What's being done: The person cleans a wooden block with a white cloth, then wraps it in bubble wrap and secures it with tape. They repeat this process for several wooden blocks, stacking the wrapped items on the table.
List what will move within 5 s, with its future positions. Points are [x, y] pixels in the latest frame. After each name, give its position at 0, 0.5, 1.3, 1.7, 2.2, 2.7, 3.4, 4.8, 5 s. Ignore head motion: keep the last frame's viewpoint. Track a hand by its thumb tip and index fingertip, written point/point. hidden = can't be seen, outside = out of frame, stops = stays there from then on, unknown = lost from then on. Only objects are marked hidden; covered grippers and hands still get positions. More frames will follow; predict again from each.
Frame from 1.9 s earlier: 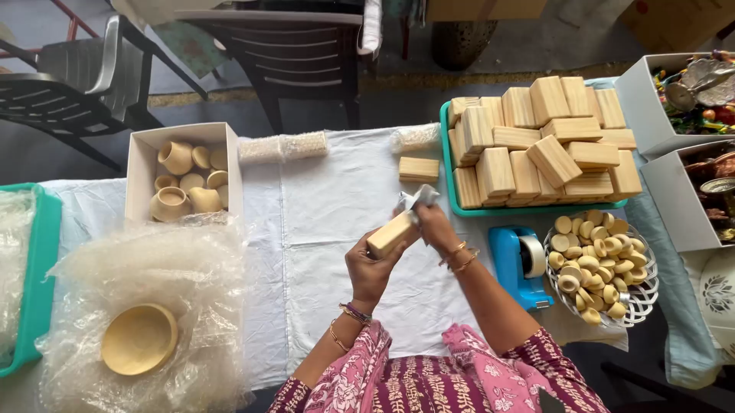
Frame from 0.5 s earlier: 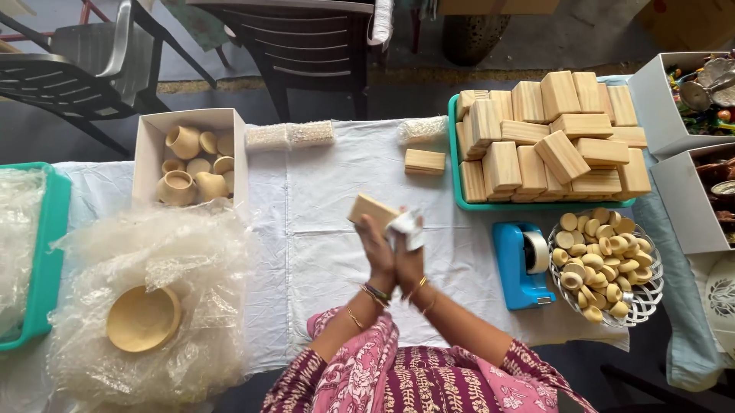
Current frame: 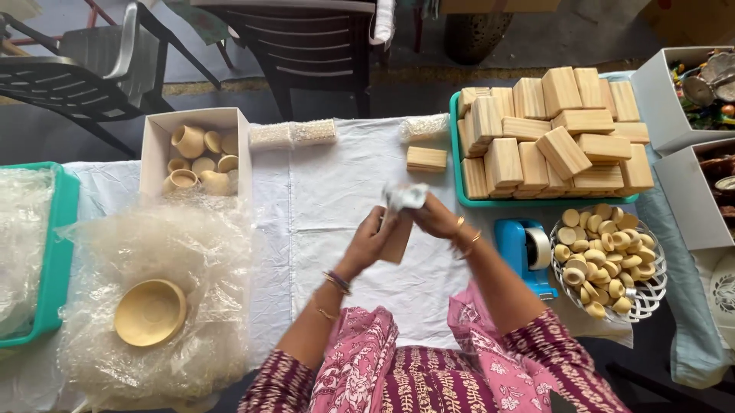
rectangular wooden block: [396, 235] [405, 237] [381, 238] [369, 245] [369, 245] [369, 245] [372, 250] [396, 241] [402, 251]
white cleaning cloth: [405, 197] [409, 196] [478, 254] [480, 260] stops
clear bubble wrap sheet: hidden hidden hidden [164, 291] [160, 295] [314, 241] [293, 227] [347, 250] [356, 237]
shallow wooden bowl: [150, 312] [150, 312] [150, 312] [123, 334] [129, 316] [131, 328] [140, 324] stops
left hand: [396, 219]/[394, 218] [392, 225]/[403, 218] [386, 228]/[383, 201] [186, 284]/[142, 279] [179, 298]/[122, 295] [190, 276]/[134, 269] [280, 174]/[293, 177] [360, 266]/[362, 247] [388, 266]/[373, 228]
right hand: [403, 208]/[392, 197] [406, 202]/[392, 189] [461, 275]/[487, 238] [272, 277]/[267, 266] [218, 250]/[207, 247] [400, 177]/[395, 180] [370, 273]/[366, 228] [402, 239]/[399, 230] [405, 252]/[404, 241]

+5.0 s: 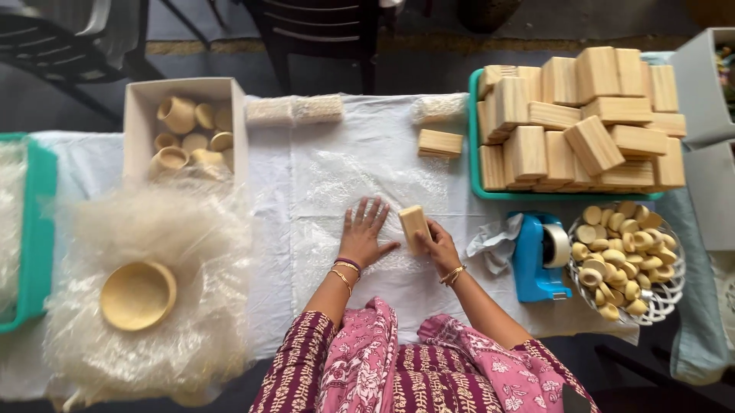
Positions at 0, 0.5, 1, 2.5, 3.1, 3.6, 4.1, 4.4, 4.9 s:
rectangular wooden block: [416, 229] [394, 217] [412, 208] [395, 224] [405, 255] [392, 246] [401, 244] stops
clear bubble wrap sheet: [367, 212] [365, 221] [366, 223] [375, 227] [375, 227] [371, 201] [389, 200] [400, 202] [400, 202]
left hand: [399, 244]/[386, 204] [387, 254]/[391, 228] [413, 302]/[405, 247] [398, 248]/[384, 207] [394, 270]/[393, 244] [385, 261]/[383, 233] [394, 269]/[398, 226] [465, 374]/[492, 335] outside
right hand: [418, 230]/[416, 219] [399, 215]/[394, 205] [422, 203]/[411, 200] [443, 296]/[425, 247] [438, 280]/[424, 245] [402, 222]/[389, 203] [450, 265]/[439, 257] [504, 341]/[481, 279] outside

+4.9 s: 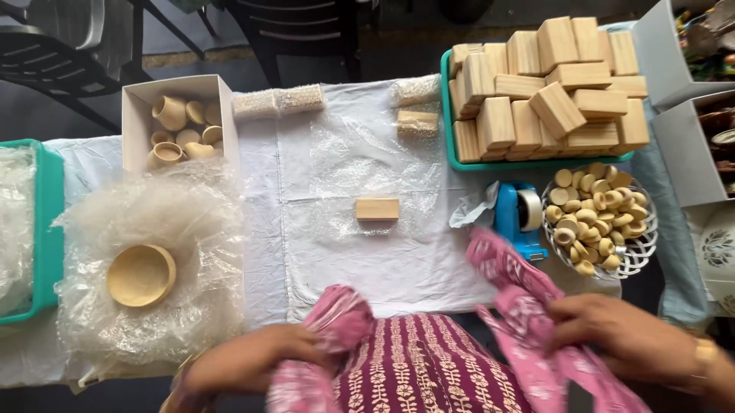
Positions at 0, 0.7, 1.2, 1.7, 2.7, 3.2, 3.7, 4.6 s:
rectangular wooden block: [377, 209] [377, 209] [370, 200] [375, 198] [375, 193] [374, 201] [370, 197] [381, 203]
clear bubble wrap sheet: [373, 170] [373, 170] [373, 170] [364, 152] [369, 153] stops
left hand: [297, 390]/[331, 353] [364, 389]/[368, 341] [371, 226]/[371, 190] [363, 218]/[370, 194] unknown
right hand: [580, 357]/[541, 350] [482, 354]/[442, 340] [404, 223]/[377, 199] [415, 203]/[415, 193] [388, 199]/[392, 198] [384, 208]/[387, 204] [381, 209]/[382, 206] [384, 213]/[383, 195]

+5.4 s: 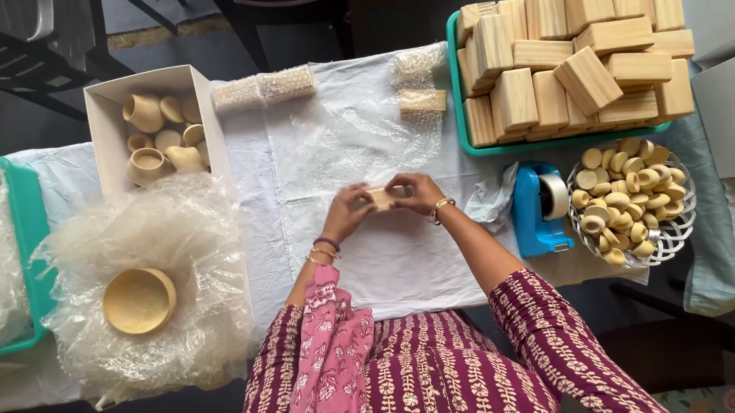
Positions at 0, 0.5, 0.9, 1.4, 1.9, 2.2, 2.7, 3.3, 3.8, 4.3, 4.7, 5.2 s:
clear bubble wrap sheet: [372, 151] [360, 153] [359, 151] [354, 155] [371, 155] [360, 153] stops
right hand: [391, 208]/[389, 191] [481, 205]/[489, 193] [555, 235]/[559, 235] [545, 264]/[548, 263] [392, 223]/[395, 218] [387, 211]/[390, 206] [386, 216]/[394, 210] [402, 202]/[410, 202] [396, 224]/[396, 211] [388, 211]/[376, 203] [385, 194]/[381, 173] [390, 211]/[388, 196]

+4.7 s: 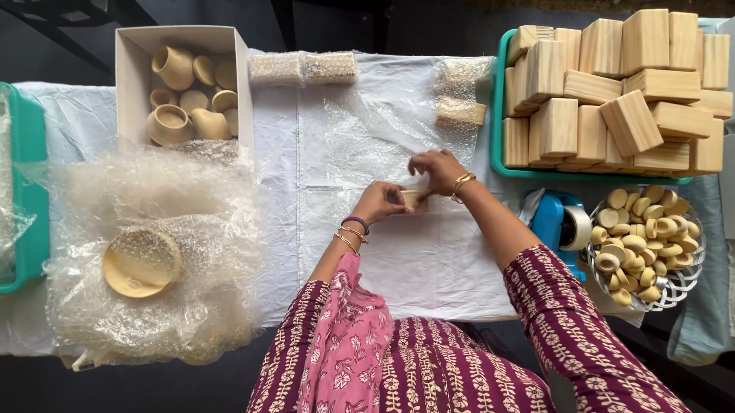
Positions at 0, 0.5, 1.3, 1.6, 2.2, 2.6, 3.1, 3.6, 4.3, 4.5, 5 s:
rectangular wooden block: [410, 200] [413, 200] [399, 201] [398, 199] [397, 200] [395, 201] [401, 199] [398, 196] [399, 198] [397, 201] [403, 203]
clear bubble wrap sheet: [397, 145] [398, 145] [402, 145] [400, 143] [395, 144] [391, 145] [388, 154] [383, 144] [381, 145] [389, 155] [390, 153]
left hand: [407, 211]/[406, 198] [405, 211]/[401, 205] [378, 225]/[372, 212] [373, 203]/[368, 202] [333, 201]/[335, 199] [397, 209]/[389, 191] [394, 206]/[386, 189] [391, 205]/[381, 187] [394, 206]/[383, 188] [392, 209]/[382, 190] [398, 209]/[390, 194]
right hand: [416, 193]/[415, 172] [419, 211]/[420, 197] [404, 212]/[406, 198] [403, 212]/[404, 199] [401, 210]/[403, 198] [402, 213]/[403, 199] [573, 238]/[576, 236] [577, 262]/[577, 262] [572, 282]/[574, 281] [544, 292]/[545, 289] [405, 221]/[405, 213]

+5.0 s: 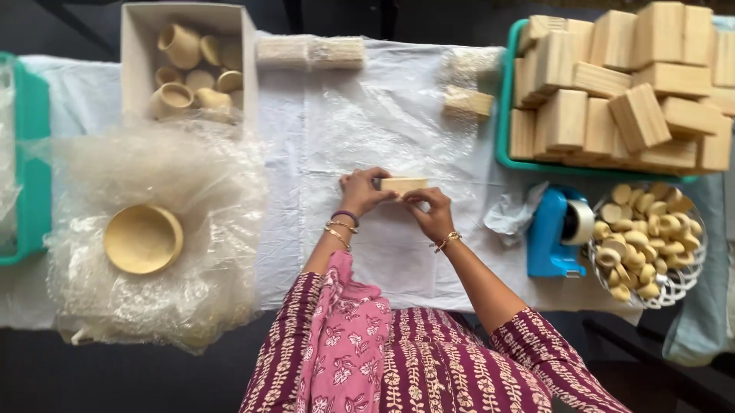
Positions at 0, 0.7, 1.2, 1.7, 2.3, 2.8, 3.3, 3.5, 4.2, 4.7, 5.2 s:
rectangular wooden block: [403, 187] [401, 188] [400, 190] [398, 186] [405, 173] [401, 174] [396, 196] [392, 194] [399, 184] [399, 171] [397, 167]
clear bubble wrap sheet: [393, 135] [396, 134] [397, 134] [400, 131] [403, 128] [396, 135] [402, 157] [401, 154] [393, 152] stops
left hand: [397, 193]/[390, 178] [399, 196]/[390, 181] [400, 197]/[391, 182] [388, 188]/[391, 168] [393, 176]/[399, 160] [392, 175]/[385, 161] [411, 170]/[423, 151] [407, 135]/[410, 111] [390, 197]/[396, 172] [392, 181]/[397, 162] [391, 167]/[387, 151]
right hand: [404, 205]/[404, 197] [403, 198]/[413, 185] [413, 170]/[427, 173] [410, 198]/[402, 183] [416, 188]/[406, 161] [413, 187]/[406, 166] [412, 206]/[409, 192] [411, 205]/[406, 188] [406, 196]/[403, 176] [410, 184]/[409, 162] [412, 170]/[417, 167]

